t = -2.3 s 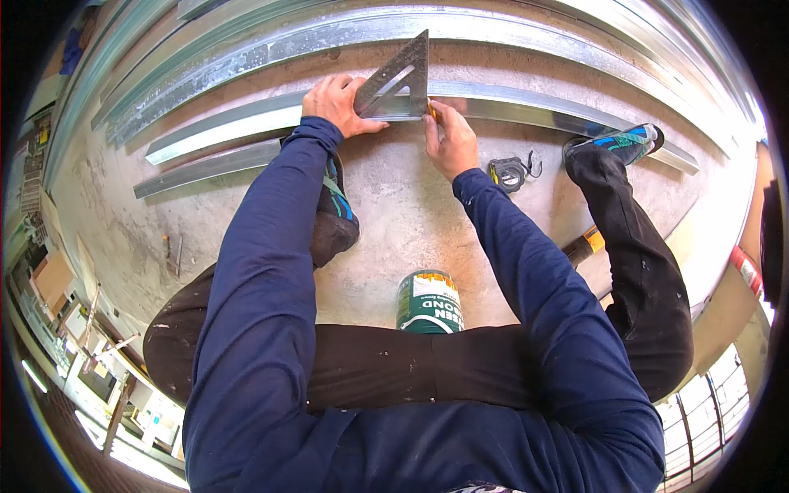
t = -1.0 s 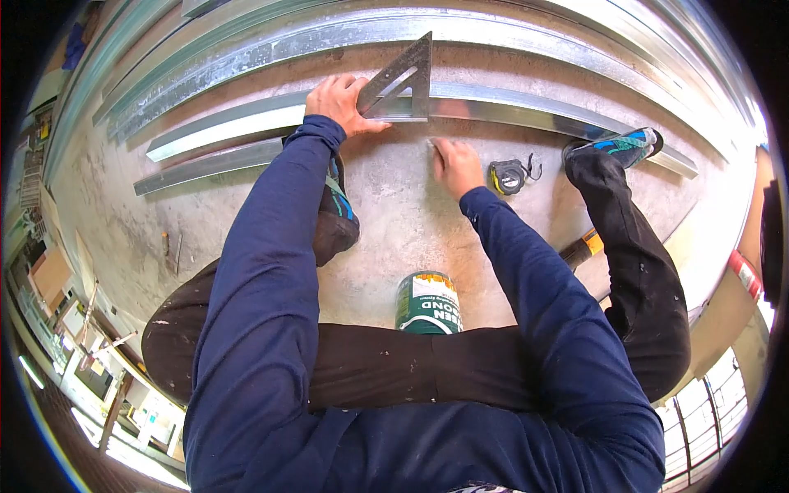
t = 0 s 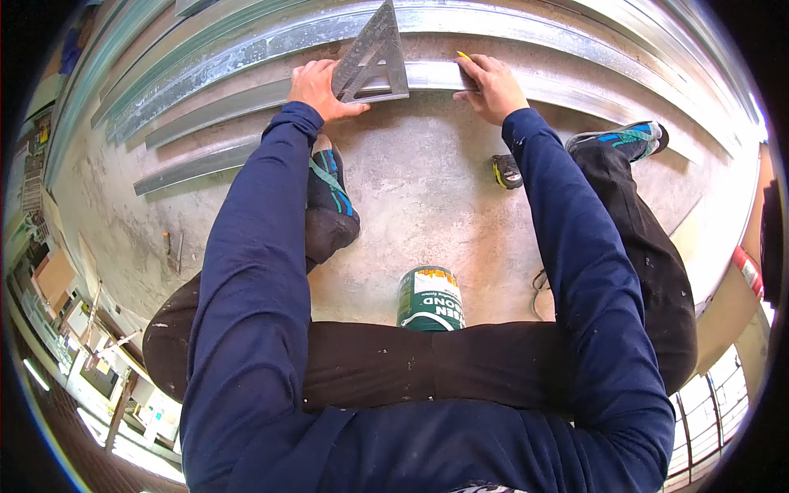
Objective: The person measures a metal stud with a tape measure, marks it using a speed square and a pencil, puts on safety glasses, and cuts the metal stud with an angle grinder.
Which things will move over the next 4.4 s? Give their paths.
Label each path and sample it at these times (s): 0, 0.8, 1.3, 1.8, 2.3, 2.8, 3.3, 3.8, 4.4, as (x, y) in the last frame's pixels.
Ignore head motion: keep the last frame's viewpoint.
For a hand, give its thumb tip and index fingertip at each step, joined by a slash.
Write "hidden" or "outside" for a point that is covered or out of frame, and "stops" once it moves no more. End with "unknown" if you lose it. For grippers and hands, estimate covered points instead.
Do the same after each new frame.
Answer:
metal speed square: (376, 64) (455, 133) (433, 196) (417, 205) stops
yellow pencil: (464, 57) (550, 74) (525, 111) (494, 154) (460, 200) stops
long galvanized metal stud: (427, 76) (452, 82) (478, 102) stops
clear safety glasses: hidden (232, 393) (232, 393) (232, 393) (232, 393) (232, 393) (156, 388) outside outside
left hand: (365, 106)/(338, 60) (433, 156)/(407, 140) (422, 189)/(409, 164) unknown
right hand: (456, 90)/(458, 57) (546, 103)/(544, 73) (477, 197)/(488, 164) (535, 197)/(545, 135) (626, 470)/(659, 455) outside (384, 478)/(367, 469) outside outside

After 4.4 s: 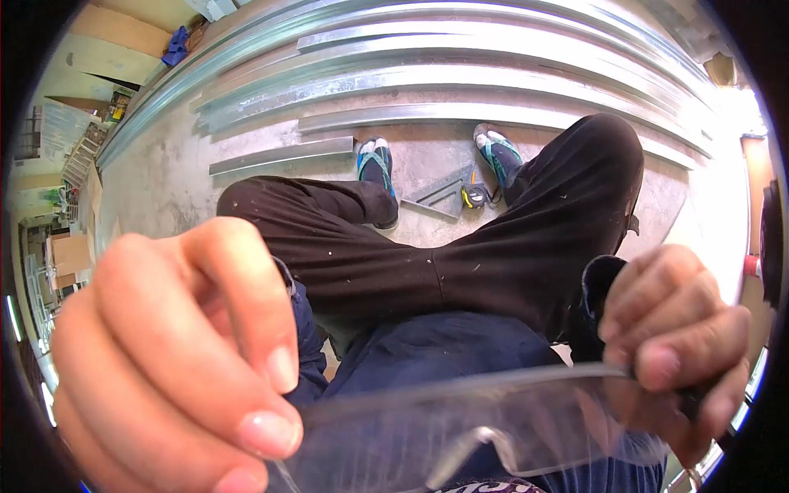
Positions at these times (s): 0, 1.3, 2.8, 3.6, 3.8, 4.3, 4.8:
long galvanized metal stud: (475, 113) (475, 113) (475, 113) (475, 113) (475, 113) (475, 113) (521, 113)
left hand: outside (267, 479)/(233, 449) (217, 319)/(238, 230) (169, 376)/(174, 300) (192, 362)/(235, 229) (439, 8)/(441, 9) (438, 124)/(444, 104)
right hand: (656, 459)/(667, 430) (736, 362)/(745, 358) unknown

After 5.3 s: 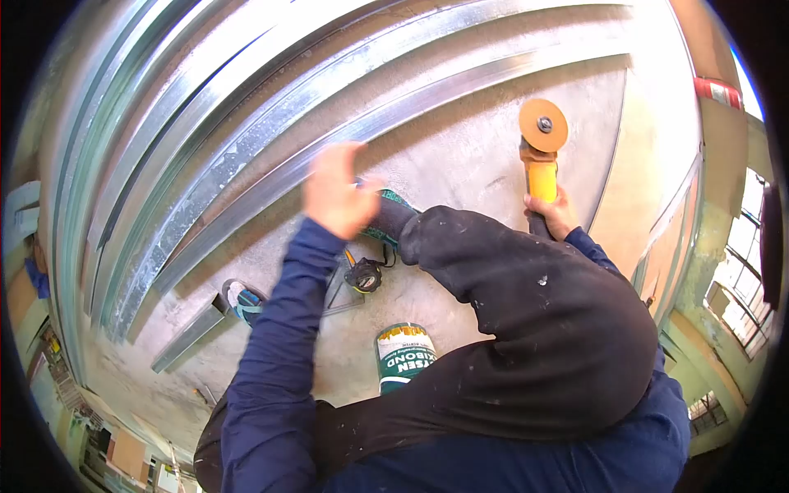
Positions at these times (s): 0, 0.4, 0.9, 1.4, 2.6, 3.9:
yellow angle grinder: (541, 170) (497, 133) (484, 141) (512, 143) (493, 139) (490, 134)
left hand: (373, 177)/(359, 145) (512, 218)/(504, 197) (509, 219)/(506, 202) (280, 196)/(248, 174) (277, 216)/(265, 190) (277, 215)/(265, 189)
right hand: (527, 198)/(530, 188) (540, 124)/(486, 120) (510, 120)/(474, 128) (506, 152)/(506, 128) (484, 155)/(498, 112) (481, 152)/(496, 106)

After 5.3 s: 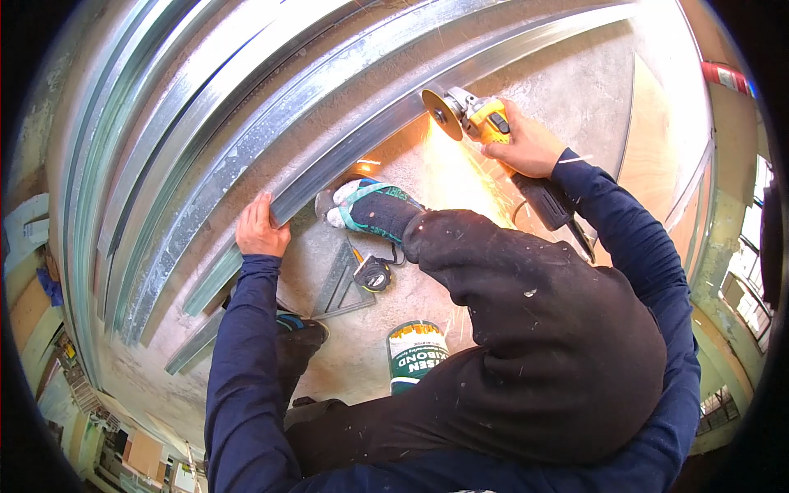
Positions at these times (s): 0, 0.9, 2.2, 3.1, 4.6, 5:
yellow angle grinder: (494, 128) (493, 124) (491, 122) (489, 117) (507, 124) (507, 139)
left hand: (279, 218)/(267, 191) (278, 216)/(269, 192) (277, 217)/(268, 191) (276, 218)/(268, 193) (288, 207)/(264, 187) (298, 204)/(274, 183)

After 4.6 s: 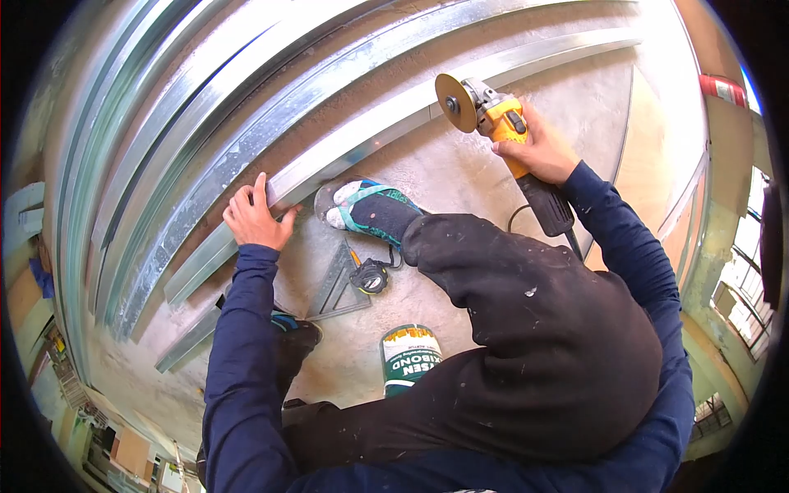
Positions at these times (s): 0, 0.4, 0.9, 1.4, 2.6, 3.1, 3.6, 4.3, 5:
yellow angle grinder: (509, 131) (508, 146) (503, 148) (501, 145) (500, 145) stops
right hand: (496, 144)/(508, 102) (498, 164)/(515, 117) (494, 168)/(511, 121) (490, 165)/(509, 122) (490, 161)/(511, 115) (486, 154)/(501, 108) (487, 158)/(502, 111) stops

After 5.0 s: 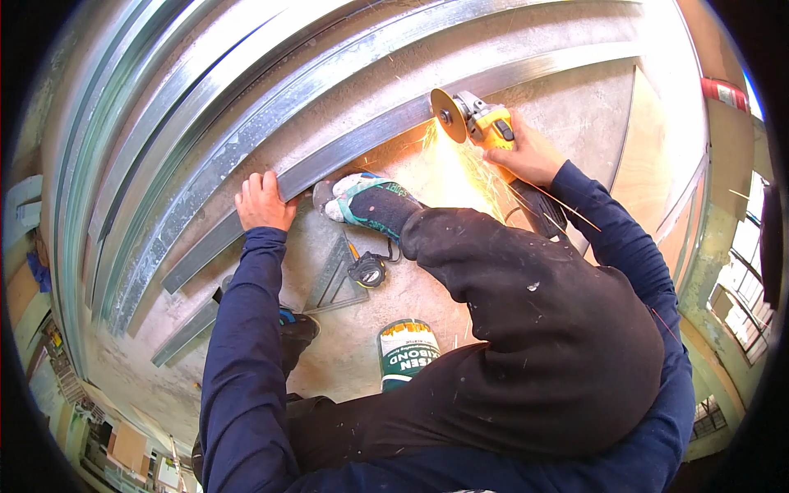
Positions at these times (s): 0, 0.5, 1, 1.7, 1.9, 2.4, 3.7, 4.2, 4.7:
yellow angle grinder: (498, 136) (497, 131) (495, 125) (496, 128) (495, 124) (496, 126) (517, 142) stops
left hand: (293, 197)/(273, 177) (295, 196)/(273, 177) (293, 197)/(273, 177) (294, 196)/(274, 178) (295, 195)/(274, 178) (295, 197)/(274, 177) (285, 188)/(270, 154) (302, 195)/(275, 169) (296, 189)/(282, 170)
right hand: (487, 152)/(507, 112) (486, 149)/(504, 113) (485, 143)/(501, 106) (484, 145)/(501, 108) (483, 142)/(500, 106) (484, 143)/(499, 107) (502, 155)/(513, 119) (503, 161)/(515, 124) (504, 163)/(521, 123)

